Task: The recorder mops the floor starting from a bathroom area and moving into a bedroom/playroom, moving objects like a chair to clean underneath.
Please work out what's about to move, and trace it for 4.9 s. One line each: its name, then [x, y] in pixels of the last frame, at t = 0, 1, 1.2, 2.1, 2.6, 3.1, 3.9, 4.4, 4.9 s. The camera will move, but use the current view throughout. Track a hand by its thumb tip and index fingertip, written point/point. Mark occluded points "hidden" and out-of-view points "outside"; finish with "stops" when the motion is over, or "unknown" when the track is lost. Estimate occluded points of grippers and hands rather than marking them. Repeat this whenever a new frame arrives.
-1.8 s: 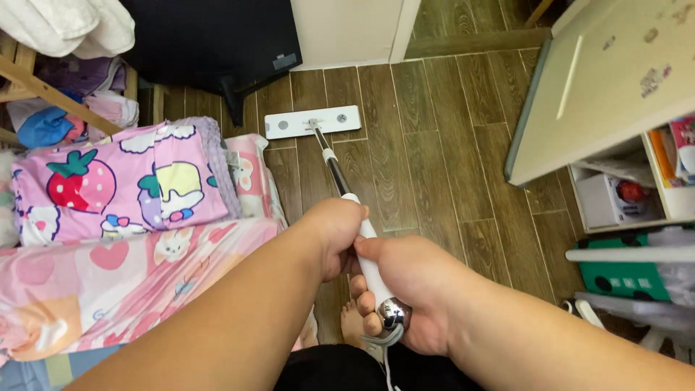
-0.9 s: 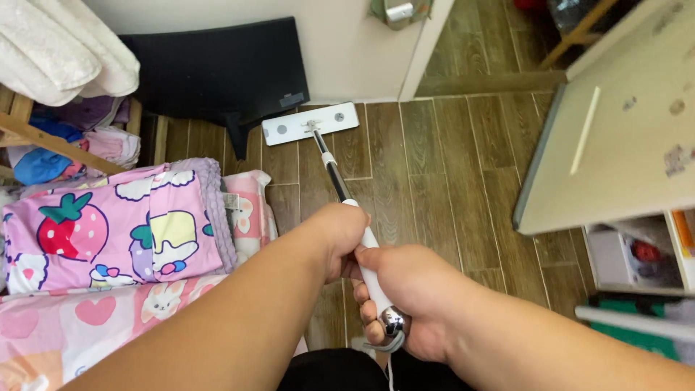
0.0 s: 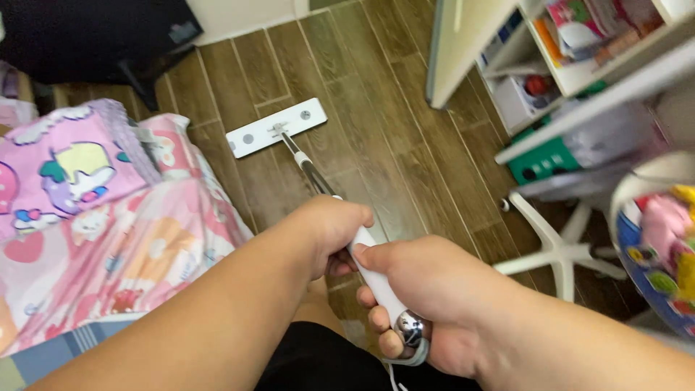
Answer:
white flat mop with metal pole: [306, 166] [430, 175] [406, 105] outside outside outside outside outside outside
left hand: [371, 217]/[371, 233] [463, 236]/[459, 239] [440, 173]/[433, 180] outside outside outside [482, 16]/[476, 28] [503, 29]/[497, 40] outside
right hand: [361, 246]/[354, 273] [477, 289]/[473, 293] [442, 191]/[432, 195] outside outside outside outside outside/[498, 2] outside

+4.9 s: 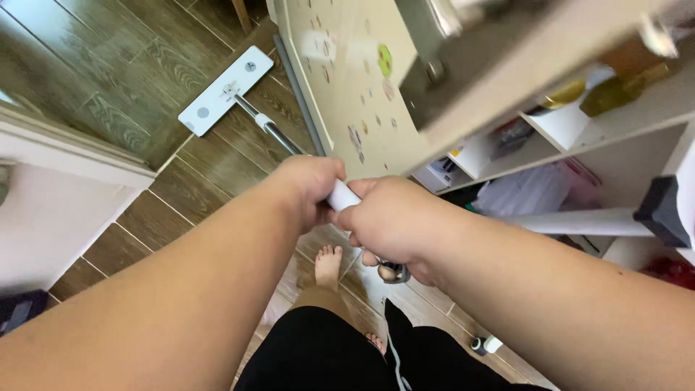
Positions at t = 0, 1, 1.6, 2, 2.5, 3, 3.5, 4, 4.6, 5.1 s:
white flat mop with metal pole: [271, 129] [335, 250] outside outside outside outside outside outside outside outside
left hand: [344, 173]/[348, 180] [393, 278]/[397, 283] outside outside outside outside outside outside outside outside
right hand: [335, 220]/[332, 218] [407, 378]/[395, 368] outside outside outside outside outside outside outside outside

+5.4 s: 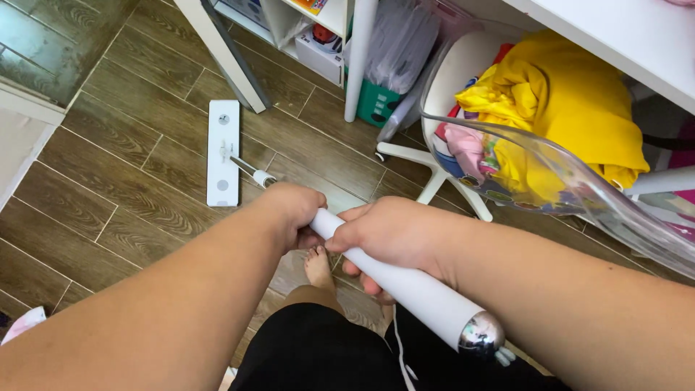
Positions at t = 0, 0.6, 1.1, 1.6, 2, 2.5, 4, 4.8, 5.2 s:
white flat mop with metal pole: [265, 179] [325, 229] [382, 206] [329, 176] [274, 166] [276, 168] [126, 187] [141, 138] [136, 45]
cream door with stickers: [220, 52] [220, 52] [220, 52] [220, 52] [220, 52] [201, 32] [109, 71] [66, 31] [66, 31]
left hand: [325, 203]/[327, 214] [382, 240]/[388, 255] [427, 211]/[433, 233] [382, 192]/[389, 203] [334, 182]/[340, 188] [336, 182]/[342, 187] [205, 193]/[217, 197] [242, 155]/[255, 156] [230, 79]/[241, 89]
right hand: [333, 248]/[326, 249] [422, 305]/[419, 315] [501, 273]/[508, 299] [420, 257]/[398, 242] [340, 244]/[332, 242] [339, 270]/[334, 219] [170, 267]/[175, 249] [183, 188]/[188, 190] [170, 79]/[174, 84]

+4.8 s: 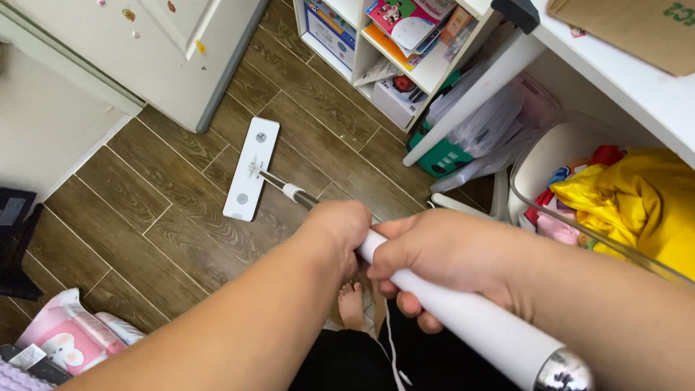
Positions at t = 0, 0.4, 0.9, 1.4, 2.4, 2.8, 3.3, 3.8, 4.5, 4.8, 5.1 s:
white flat mop with metal pole: [299, 195] [298, 101] outside outside [310, 83] [349, 154] [306, 209] [379, 248] [530, 361] [494, 318] [429, 241]
left hand: [367, 217]/[373, 217] [357, 137]/[362, 145] [333, 46]/[336, 57] outside [344, 121]/[351, 130] [383, 199]/[389, 206] [351, 262]/[356, 265] [414, 279]/[412, 275] [540, 381]/[536, 375] [508, 339]/[502, 339] [467, 279]/[466, 287]
right hand: [367, 272]/[361, 270] [349, 154]/[346, 156] [311, 31]/[306, 32] outside [337, 123]/[330, 130] [385, 234]/[378, 239] [304, 325]/[307, 320] outside/[430, 359] outside outside [501, 390]/[477, 343]

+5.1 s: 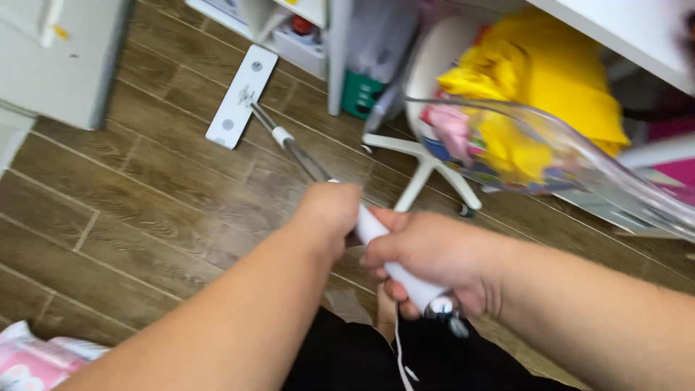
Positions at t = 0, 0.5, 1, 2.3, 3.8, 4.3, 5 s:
white flat mop with metal pole: [291, 147] [174, 90] [297, 182] [352, 317] outside outside outside
left hand: [359, 184]/[364, 195] [255, 139]/[250, 131] [338, 212]/[349, 197] [382, 320]/[366, 289] outside outside/[438, 390] [392, 369]/[392, 359]
right hand: [364, 265]/[347, 231] [229, 155]/[231, 173] [374, 259]/[367, 262] [438, 378]/[432, 357] outside outside outside

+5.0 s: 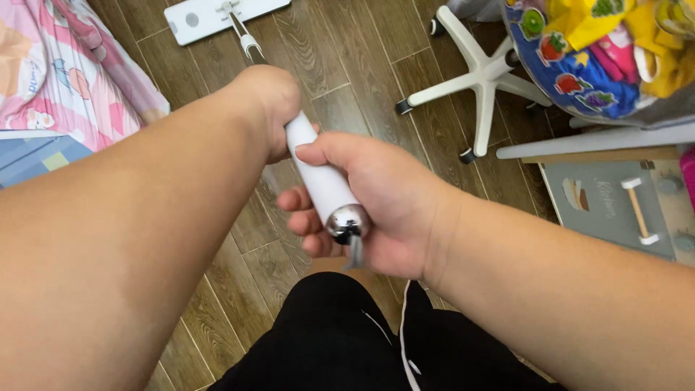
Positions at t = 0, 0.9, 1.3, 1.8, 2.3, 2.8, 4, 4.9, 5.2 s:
white flat mop with metal pole: [255, 54] [509, 307] [494, 214] [480, 97] [479, 158] [571, 354] [539, 373] outside outside
left hand: [291, 90]/[298, 100] [484, 297]/[476, 292] [462, 223]/[450, 221] [435, 119]/[419, 128] [432, 159]/[418, 171] [529, 322]/[526, 318] [515, 336]/[510, 327] outside outside
right hand: [307, 149]/[292, 167] outside [566, 353]/[541, 349] [584, 260]/[524, 257] [574, 324]/[535, 338] outside outside outside outside

